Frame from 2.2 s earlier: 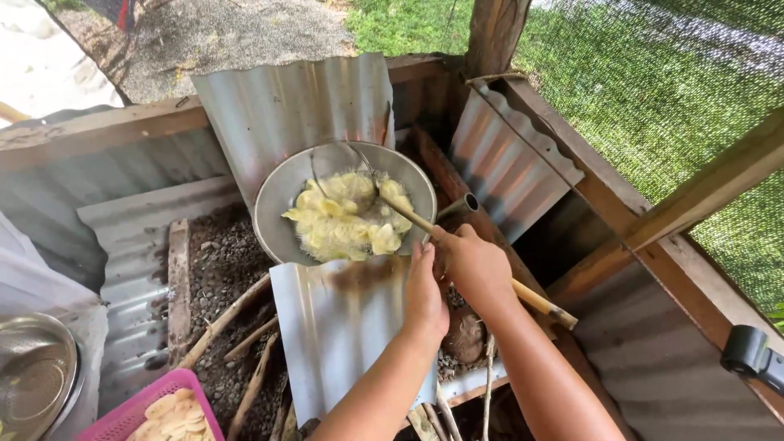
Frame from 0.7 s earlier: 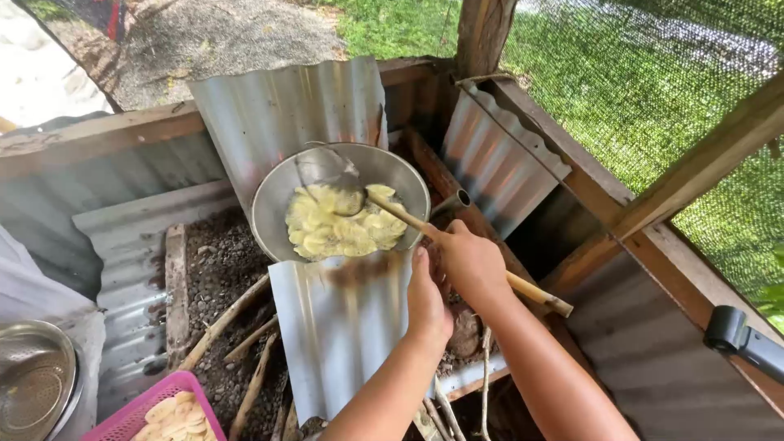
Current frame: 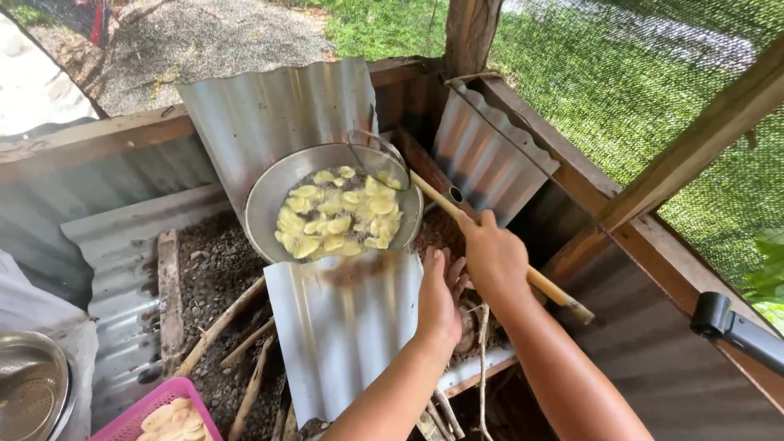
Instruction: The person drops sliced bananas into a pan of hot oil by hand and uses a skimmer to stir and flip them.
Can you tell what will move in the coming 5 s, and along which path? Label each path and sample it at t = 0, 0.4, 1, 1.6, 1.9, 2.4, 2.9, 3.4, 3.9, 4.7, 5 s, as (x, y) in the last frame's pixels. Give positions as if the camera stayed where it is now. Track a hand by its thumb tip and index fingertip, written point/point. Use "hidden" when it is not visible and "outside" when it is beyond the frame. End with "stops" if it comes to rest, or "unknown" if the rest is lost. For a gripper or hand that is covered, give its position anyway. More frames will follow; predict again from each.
wire skimmer with bamboo handle: (451, 209) (438, 235) (450, 216) (439, 216) (422, 224) (427, 228) (436, 236) (432, 219) (416, 237) (447, 232) (450, 220)
left hand: (439, 256)/(435, 247) (435, 258)/(436, 245) (444, 256)/(442, 246) (439, 234)/(442, 224) (434, 245)/(433, 226) (434, 254)/(432, 237) (451, 260)/(444, 239) (438, 261)/(432, 244) (436, 264)/(436, 244) (462, 260)/(457, 239) (464, 266)/(455, 244)
right hand: (477, 247)/(465, 216) (467, 253)/(454, 239) (483, 245)/(466, 221) (450, 235)/(446, 217) (444, 250)/(433, 229) (447, 257)/(432, 234) (463, 255)/(448, 236) (454, 239)/(444, 227) (440, 259)/(425, 241) (479, 255)/(460, 233) (475, 251)/(461, 222)

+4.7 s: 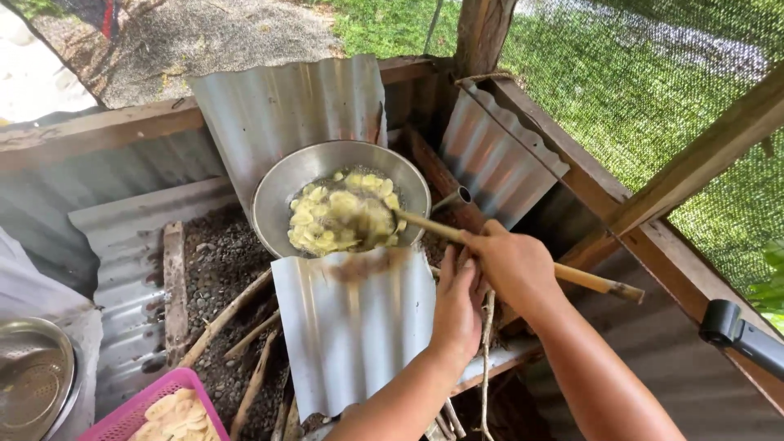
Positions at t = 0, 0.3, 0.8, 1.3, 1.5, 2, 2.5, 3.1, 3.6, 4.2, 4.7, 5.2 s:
wire skimmer with bamboo handle: (451, 233) (453, 221) (432, 222) (417, 226) (416, 226) (428, 225) (414, 225) (448, 228) (444, 234) (441, 230) (417, 219) (412, 218)
left hand: (465, 261)/(460, 240) (467, 267)/(457, 245) (443, 265)/(437, 243) (419, 258)/(422, 239) (429, 256)/(426, 236) (441, 259)/(431, 240) (425, 257)/(426, 241) (442, 263)/(441, 249) (438, 262)/(440, 247) (438, 262)/(444, 246) (430, 255)/(427, 244) (424, 252)/(422, 236)
right hand: (482, 257)/(463, 234) (478, 252)/(464, 223) (454, 241)/(441, 220) (439, 247)/(424, 232) (440, 248)/(426, 233) (452, 248)/(440, 226) (437, 250)/(421, 228) (488, 247)/(468, 232) (466, 258)/(450, 233) (461, 259)/(447, 231) (441, 245)/(430, 221) (431, 248)/(419, 223)

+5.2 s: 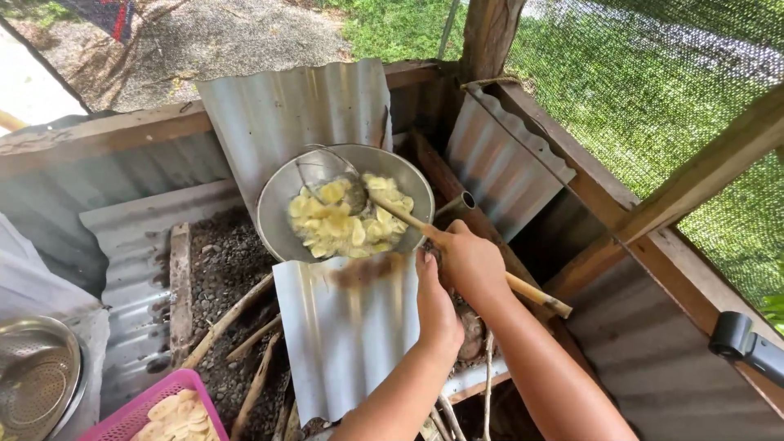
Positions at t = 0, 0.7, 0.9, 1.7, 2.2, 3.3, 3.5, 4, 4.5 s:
wire skimmer with bamboo handle: (419, 224) (452, 224) (454, 215) (440, 246) (446, 227) (431, 236) (424, 243) (437, 239) (463, 222)
left hand: (430, 259)/(429, 243) (447, 261)/(447, 248) (448, 262)/(444, 251) (452, 268)/(454, 251) (454, 264)/(451, 248) (447, 262)/(445, 246) (444, 263)/(440, 248) (451, 271)/(446, 255) (460, 275)/(448, 262)
right hand: (438, 255)/(426, 229) (472, 256)/(461, 227) (469, 252)/(463, 219) (461, 268)/(450, 246) (469, 252)/(457, 229) (445, 263)/(436, 239) (446, 264)/(435, 241) (461, 262)/(448, 243) (488, 253)/(474, 226)

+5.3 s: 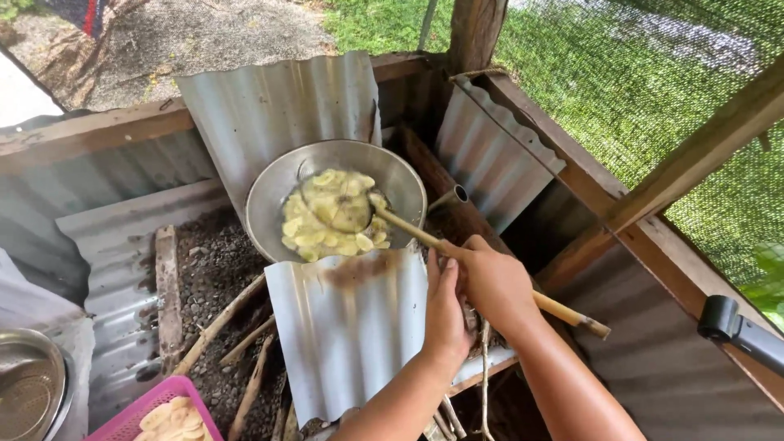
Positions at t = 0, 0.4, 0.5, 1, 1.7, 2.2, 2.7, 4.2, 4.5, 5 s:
wire skimmer with bamboo handle: (432, 241) (430, 242) (429, 244) (434, 235) (423, 232) (416, 239) (416, 228) (438, 244) (464, 235) (448, 203)
left hand: (452, 263)/(445, 242) (452, 275)/(439, 259) (453, 276)/(441, 260) (453, 270)/(438, 252) (441, 273)/(428, 253) (431, 262)/(420, 248) (439, 255)/(428, 239) (471, 261)/(461, 239) (509, 265)/(486, 238) (479, 244)/(466, 224)
right hand: (459, 269)/(444, 244) (460, 277)/(455, 244) (459, 280)/(454, 247) (459, 267)/(455, 240) (444, 262)/(436, 230) (443, 262)/(433, 234) (438, 252)/(429, 221) (473, 267)/(451, 236) (501, 275)/(477, 229) (466, 227)/(465, 208)

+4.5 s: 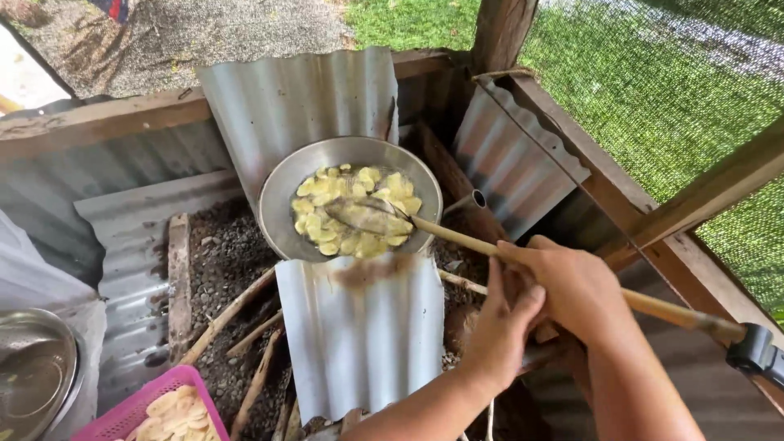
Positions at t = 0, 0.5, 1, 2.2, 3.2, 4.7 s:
wire skimmer with bamboo handle: (480, 246) (465, 211) (437, 222) (468, 226) (453, 249) (447, 250)
left hand: (527, 282)/(503, 251) (496, 256)/(482, 234) (460, 256)/(450, 235) (470, 278)/(457, 259) (473, 279)/(461, 259) (463, 268)/(451, 246)
right hand: (517, 291)/(494, 241) (482, 237)/(481, 218) (454, 243)/(451, 225) (488, 248)/(480, 227) (476, 269)/(469, 243) (476, 268)/(463, 244)

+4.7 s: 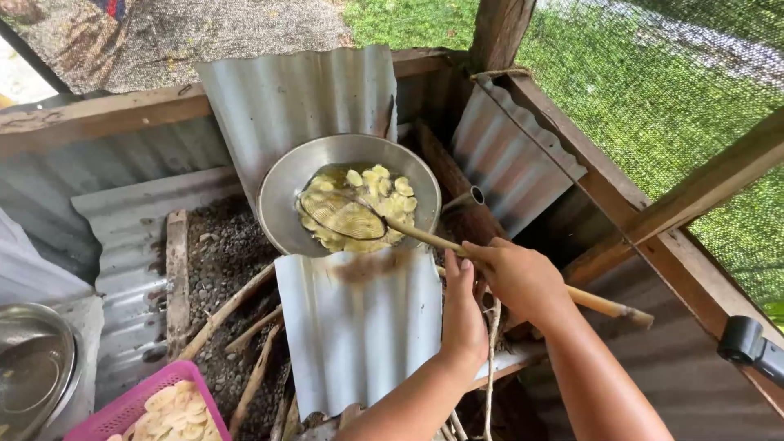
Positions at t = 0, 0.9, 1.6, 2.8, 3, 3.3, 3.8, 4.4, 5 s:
wire skimmer with bamboo handle: (451, 246) (444, 220) (453, 254) (455, 210) (438, 222) (442, 247) (471, 229) (448, 210) (436, 237)
left hand: (467, 264)/(454, 242) (466, 255)/(450, 244) (469, 268)/(468, 246) (474, 255)/(460, 237) (461, 256)/(449, 240) (461, 265)/(456, 241) (475, 265)/(467, 250) (456, 259)/(446, 247) (446, 265)/(451, 243)
right hand: (479, 264)/(466, 241) (457, 234)/(457, 226) (486, 283)/(464, 252) (466, 233)/(464, 218) (458, 248)/(451, 222) (472, 268)/(454, 241) (495, 256)/(483, 230) (464, 234)/(458, 221) (454, 262)/(445, 239)

